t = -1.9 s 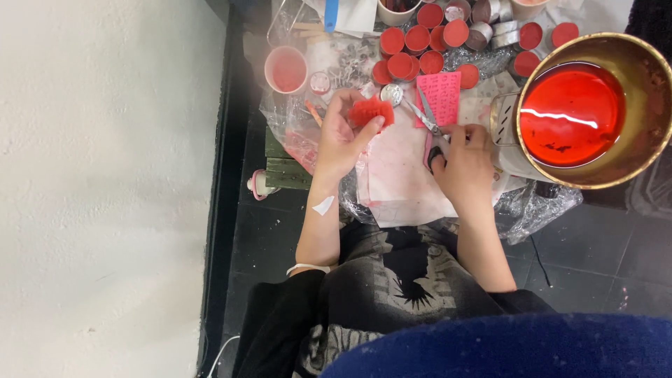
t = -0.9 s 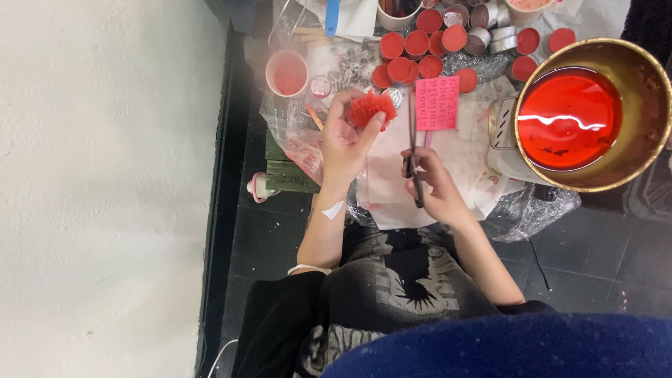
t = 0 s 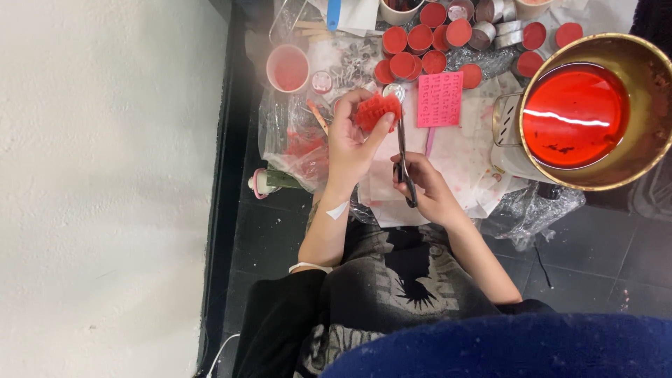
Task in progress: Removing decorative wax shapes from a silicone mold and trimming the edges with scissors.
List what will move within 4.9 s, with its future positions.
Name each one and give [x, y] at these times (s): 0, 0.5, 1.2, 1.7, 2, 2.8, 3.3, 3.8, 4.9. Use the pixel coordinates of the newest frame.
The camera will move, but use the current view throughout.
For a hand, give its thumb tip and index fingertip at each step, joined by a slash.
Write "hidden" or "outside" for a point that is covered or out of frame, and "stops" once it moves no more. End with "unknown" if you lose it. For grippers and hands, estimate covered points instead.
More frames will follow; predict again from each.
left hand: [390, 119]/[373, 95] [390, 120]/[375, 95] [385, 118]/[372, 98] [382, 126]/[376, 108] [383, 122]/[373, 91] [375, 123]/[359, 86] [376, 125]/[363, 90] [377, 127]/[368, 88] [376, 121]/[385, 106]
right hand: [395, 185]/[394, 161] [398, 189]/[395, 164] [397, 188]/[397, 166] [401, 191]/[398, 168] [401, 193]/[398, 172] [403, 198]/[398, 175] [405, 204]/[397, 177] stops

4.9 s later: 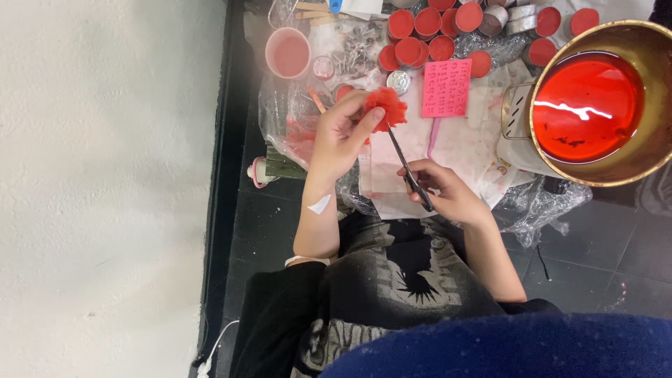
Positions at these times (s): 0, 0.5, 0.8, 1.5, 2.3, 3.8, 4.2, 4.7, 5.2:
black-handled scissors: [403, 163] [399, 167] [401, 163] [409, 159] [415, 162] [412, 157] [408, 158] [409, 156] [420, 148]
molded red wax piece: [384, 108] [394, 120] [397, 114] [412, 106] [403, 114] [401, 117] [394, 118] [385, 116] [394, 98]
left hand: [379, 113]/[388, 98] [390, 125]/[384, 108] [383, 117]/[385, 100] [390, 126]/[377, 91] [378, 128]/[362, 104] [384, 120]/[372, 79] [378, 122]/[371, 91] [297, 61]/[279, 48] [393, 120]/[397, 95]
right hand: [408, 198]/[404, 173] [408, 199]/[401, 177] [407, 198]/[402, 176] [409, 193]/[406, 169] [427, 188]/[414, 167] [418, 186]/[411, 167] [414, 185]/[408, 165] [414, 187]/[410, 166] [418, 183]/[413, 161]

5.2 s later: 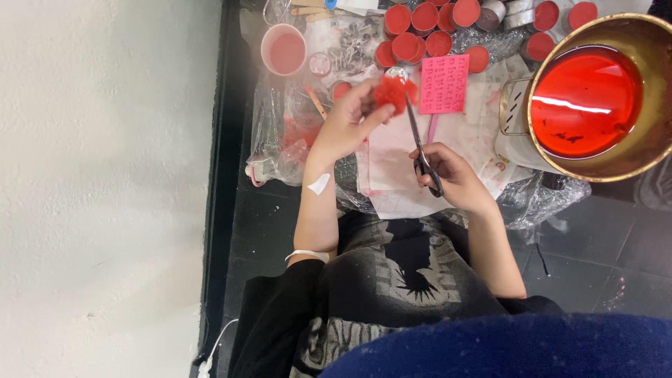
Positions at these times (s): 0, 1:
molded red wax piece: [393, 94] [378, 99]

